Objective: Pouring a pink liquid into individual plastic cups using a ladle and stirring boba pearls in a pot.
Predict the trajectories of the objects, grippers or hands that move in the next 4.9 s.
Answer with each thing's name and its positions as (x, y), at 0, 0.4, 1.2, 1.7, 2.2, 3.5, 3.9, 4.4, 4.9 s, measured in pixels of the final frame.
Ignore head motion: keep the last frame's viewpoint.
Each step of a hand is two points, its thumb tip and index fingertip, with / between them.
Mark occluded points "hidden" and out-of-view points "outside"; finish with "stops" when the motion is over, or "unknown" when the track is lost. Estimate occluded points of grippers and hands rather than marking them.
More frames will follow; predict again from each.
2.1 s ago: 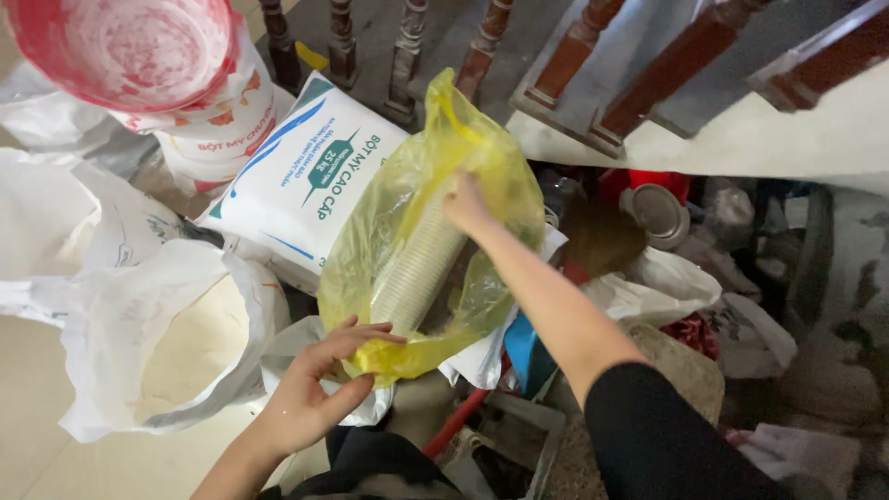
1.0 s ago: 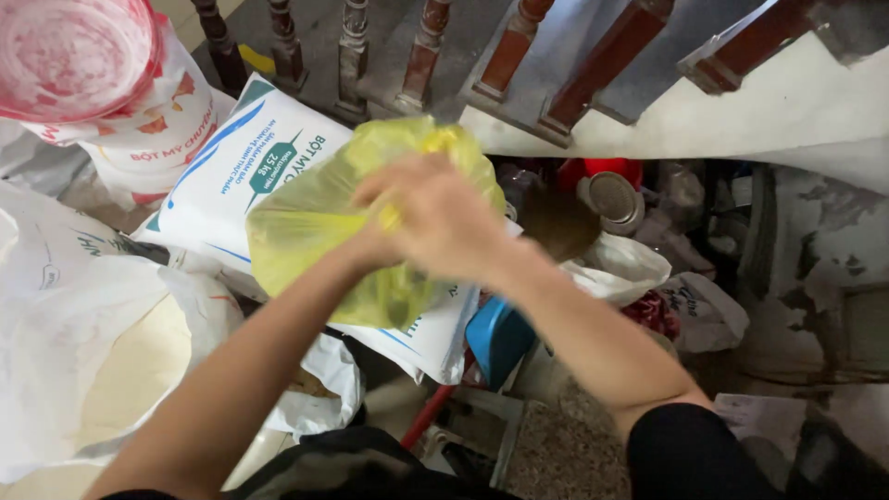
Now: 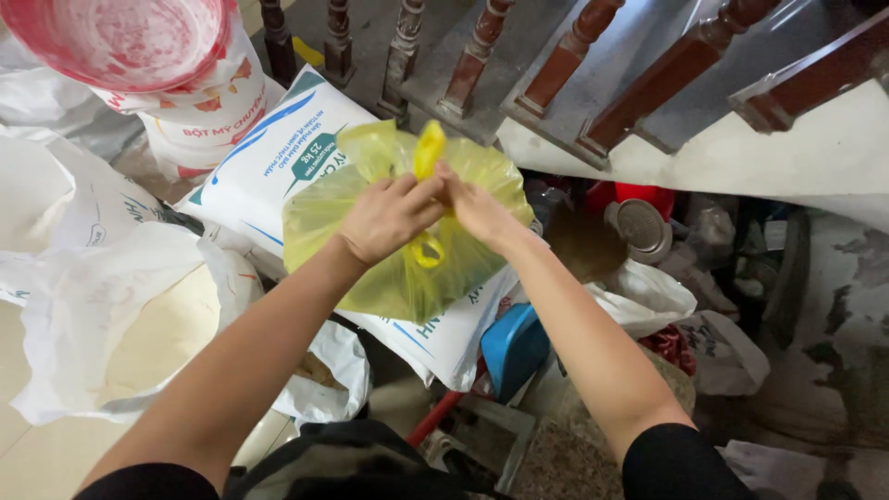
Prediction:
yellow plastic bag: (406, 222) (405, 222) (420, 246) (420, 246) hidden hidden hidden hidden hidden
left hand: (420, 219)/(435, 206) (379, 245)/(399, 228) (292, 350)/(300, 345) outside outside outside outside outside outside
right hand: (445, 170)/(428, 176) (458, 159)/(468, 170) (475, 312)/(477, 306) outside outside unknown

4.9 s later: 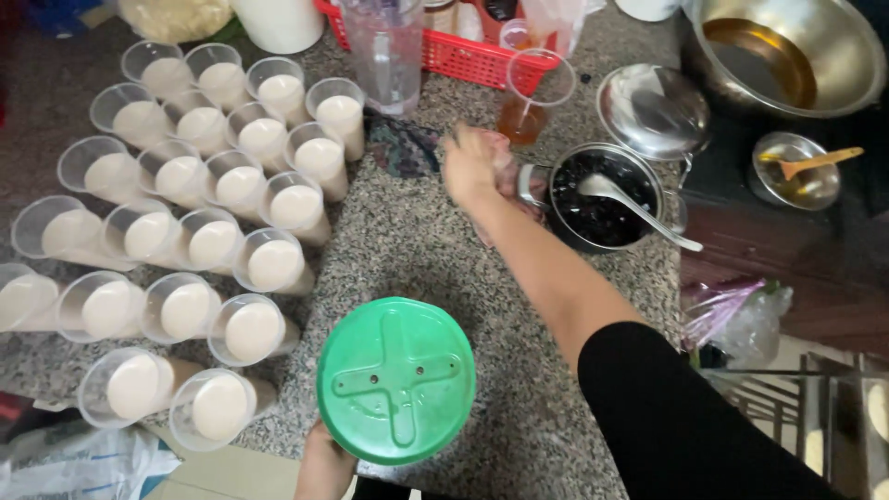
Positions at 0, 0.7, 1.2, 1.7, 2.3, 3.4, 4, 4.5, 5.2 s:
green kitchen scale: (396, 381) (396, 379) (407, 389) (466, 272) (520, 211) stops
pink cloth: (503, 174) (521, 206) stops
dark patterned cloth: (403, 146) (500, 319) outside outside (684, 421) (668, 436) (678, 462) (710, 491) (710, 491)
steel pot of black boba: (604, 197) (604, 197) (604, 197) (604, 197) (604, 197) (604, 197) (604, 197) (618, 183) (585, 277)
left hand: (362, 434)/(367, 416) (350, 429)/(356, 414) (371, 417)/(370, 392) (429, 302)/(422, 278) (563, 384)/(542, 344) (591, 424)/(583, 370) (357, 495)/(358, 466) outside/(384, 486) (450, 473)/(444, 431)
right hand: (454, 161)/(455, 134) (468, 333)/(479, 322) outside/(528, 466) (595, 444)/(599, 406) (610, 377)/(618, 347) (642, 419)/(648, 395) (640, 371)/(629, 356) (546, 173)/(536, 183) (533, 334)/(525, 345)

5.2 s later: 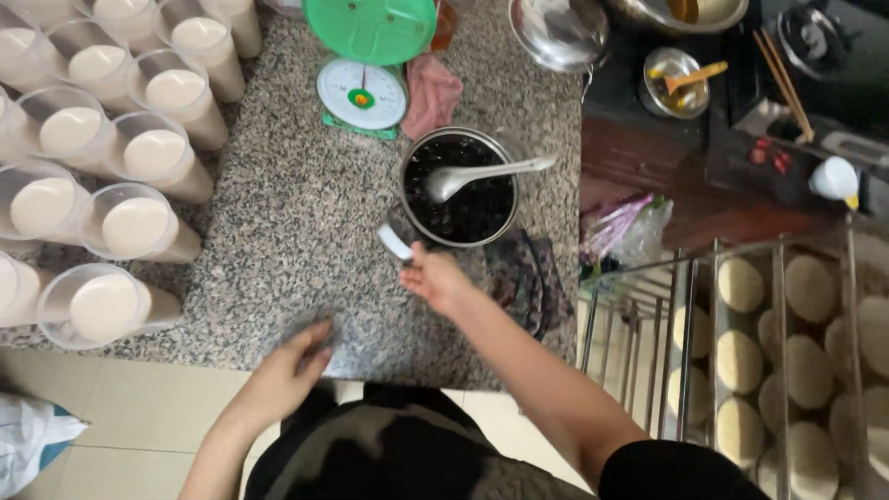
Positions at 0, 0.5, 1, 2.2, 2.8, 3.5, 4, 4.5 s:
steel pot of black boba: (460, 187) (420, 263) (409, 272) (375, 267) (372, 274) (367, 268) (369, 265) (369, 260)
metal spoon: (486, 172) (486, 172) (434, 269) (398, 283) (396, 269) (389, 235) (389, 272) (388, 287)
left hand: (324, 354)/(322, 323) (358, 307)/(337, 230) (352, 332)/(333, 251) (334, 342)/(289, 254) (332, 348)/(289, 255) (332, 346)/(285, 253) stops
right hand: (415, 242)/(409, 255) (420, 325)/(423, 300) (452, 317)/(453, 293) (414, 329)/(399, 303) (425, 314)/(407, 292) (425, 296)/(407, 271) (422, 323)/(399, 294) (424, 331)/(403, 304)

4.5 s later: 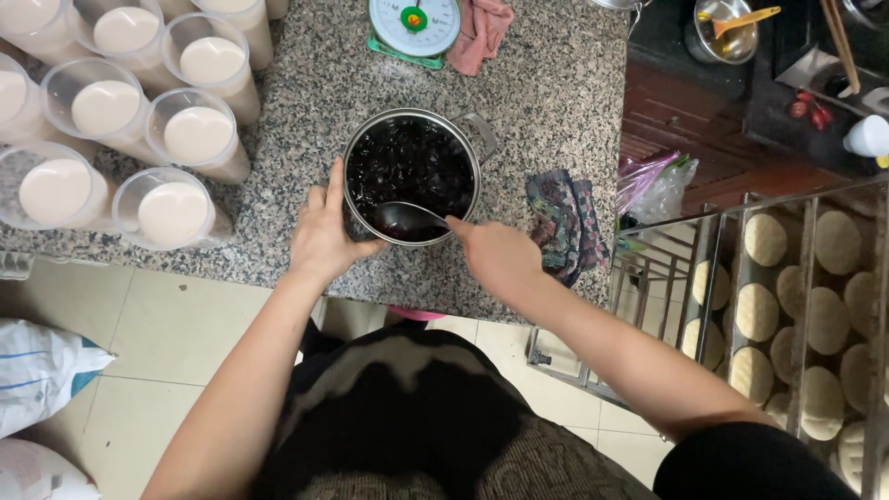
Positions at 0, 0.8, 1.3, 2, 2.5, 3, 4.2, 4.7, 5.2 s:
metal spoon: (420, 218) (442, 212) (447, 174) (451, 201) (442, 168) (460, 168) (465, 206) (443, 184) (408, 218)
right hand: (470, 241)/(448, 217) (461, 221)/(454, 209) (481, 210)/(469, 194) (472, 219)/(460, 205) (488, 211)/(476, 186) (480, 203)/(471, 186) (476, 210)/(481, 214) (470, 214)/(469, 201) (451, 248)/(436, 227)

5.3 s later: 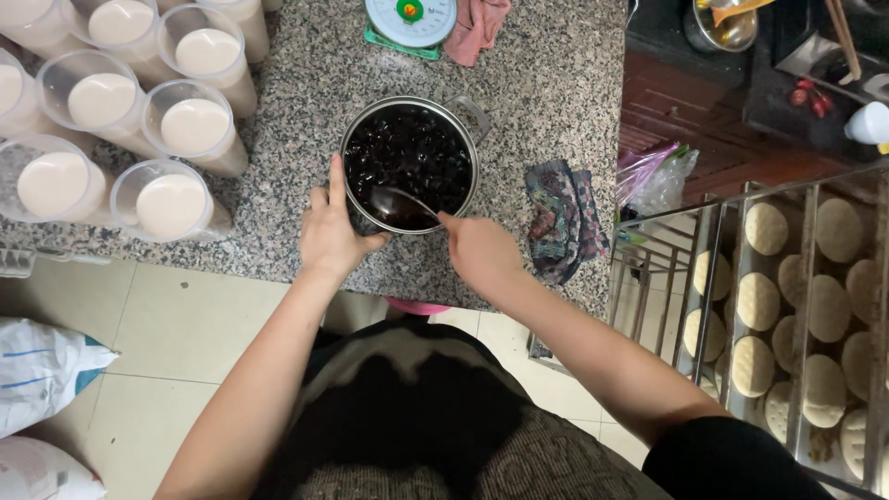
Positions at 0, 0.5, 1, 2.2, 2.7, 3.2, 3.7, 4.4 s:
metal spoon: (414, 206) (431, 152) (395, 187) (431, 176) (419, 191) (417, 151) (440, 134) (441, 141)
right hand: (456, 235)/(441, 215) (471, 199)/(461, 174) (444, 216)/(415, 197) (474, 204)/(455, 188) (456, 214)/(436, 198) (451, 184)/(435, 167) (473, 181)/(462, 159) (474, 197)/(466, 170)

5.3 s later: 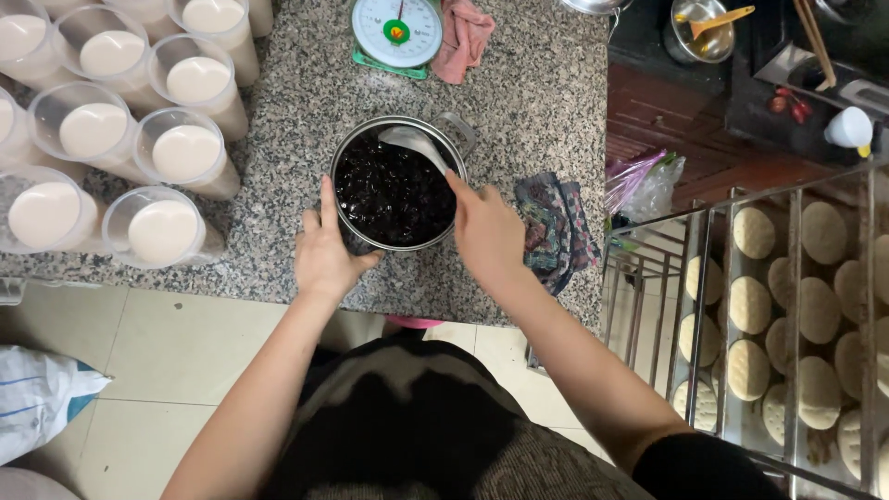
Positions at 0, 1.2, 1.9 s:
metal spoon: (425, 147) (447, 162) (419, 169)
right hand: (462, 206)/(452, 174) (467, 195)/(461, 178) (458, 221)/(454, 199)

